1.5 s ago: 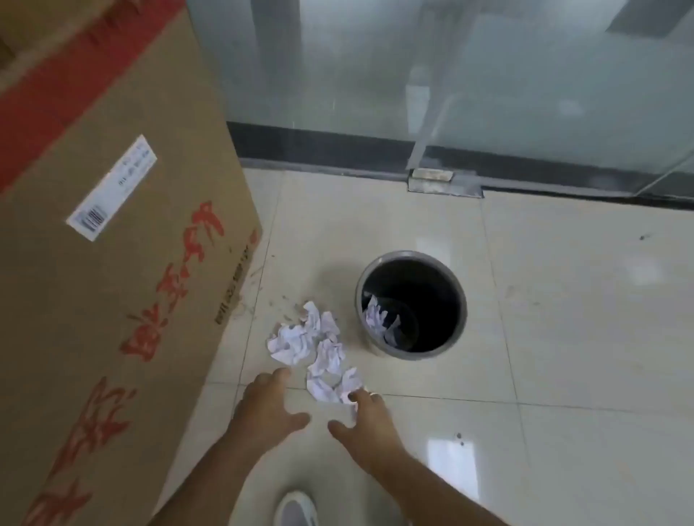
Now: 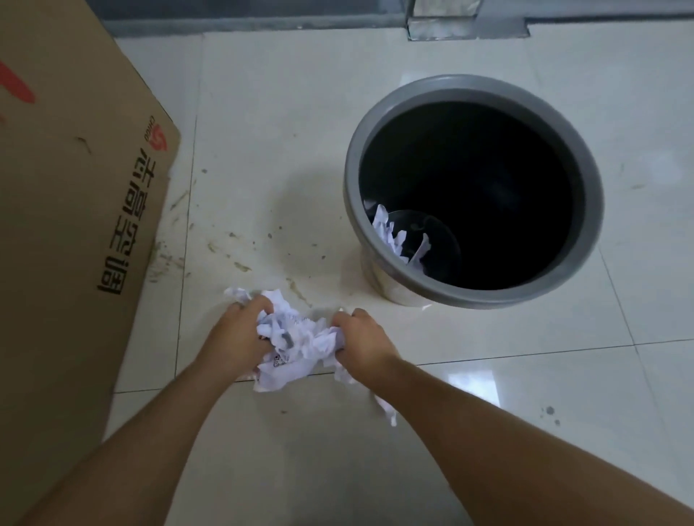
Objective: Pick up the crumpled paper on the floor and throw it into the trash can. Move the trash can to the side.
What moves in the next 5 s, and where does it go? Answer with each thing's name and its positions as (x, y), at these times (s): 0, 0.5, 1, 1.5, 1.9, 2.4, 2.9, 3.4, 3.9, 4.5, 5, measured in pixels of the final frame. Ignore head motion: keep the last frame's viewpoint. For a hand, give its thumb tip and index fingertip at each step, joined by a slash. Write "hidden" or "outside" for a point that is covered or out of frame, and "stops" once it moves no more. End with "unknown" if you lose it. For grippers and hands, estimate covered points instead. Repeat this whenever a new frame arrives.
bunch of crumpled white paper: (295, 342) (219, 199) (492, 149) (431, 235) (431, 235) (431, 235) (431, 235) (431, 235) (431, 235) (431, 235) (426, 239)
small crumpled paper scrap: (386, 410) (386, 410) (386, 410) (386, 410) (386, 410) (390, 393) (341, 360) (531, 124) (480, 213) hidden hidden
left hand: (270, 336)/(270, 328) (188, 181)/(184, 178) (530, 151)/(530, 82) (484, 207)/(461, 111) (299, 255)/(276, 210) (330, 391)/(310, 337) (300, 343)/(265, 305) (308, 180)/(274, 149) (348, 195)/(311, 163) (416, 168)/(379, 133) (366, 193)/(367, 177)
right hand: (341, 343)/(336, 332) (265, 201)/(257, 186) (576, 164)/(617, 144) (571, 218)/(555, 117) (371, 499)/(344, 430) (379, 406)/(391, 366) (336, 383)/(331, 378) (503, 150)/(501, 136) (518, 135)/(559, 71) (567, 202)/(597, 157) (582, 209)/(583, 163)

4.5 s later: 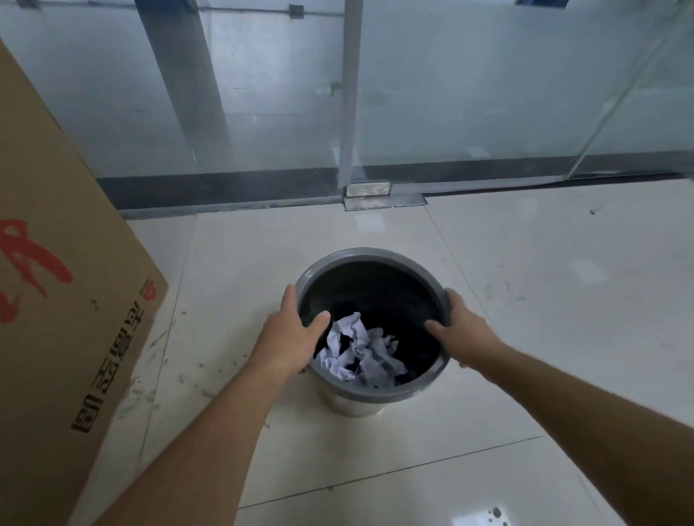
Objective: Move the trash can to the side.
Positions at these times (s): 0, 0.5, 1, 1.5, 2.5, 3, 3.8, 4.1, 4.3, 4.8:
bunch of crumpled white paper: (359, 351) (358, 354) (358, 359) hidden hidden hidden hidden outside outside outside
round gray-rimmed trash can: (371, 330) (367, 328) (367, 327) hidden hidden hidden hidden hidden outside outside
left hand: (325, 310)/(304, 289) (299, 327)/(301, 315) (291, 322)/(288, 301) unknown
right hand: (429, 322)/(445, 292) (443, 325)/(439, 296) (456, 318)/(450, 286) unknown

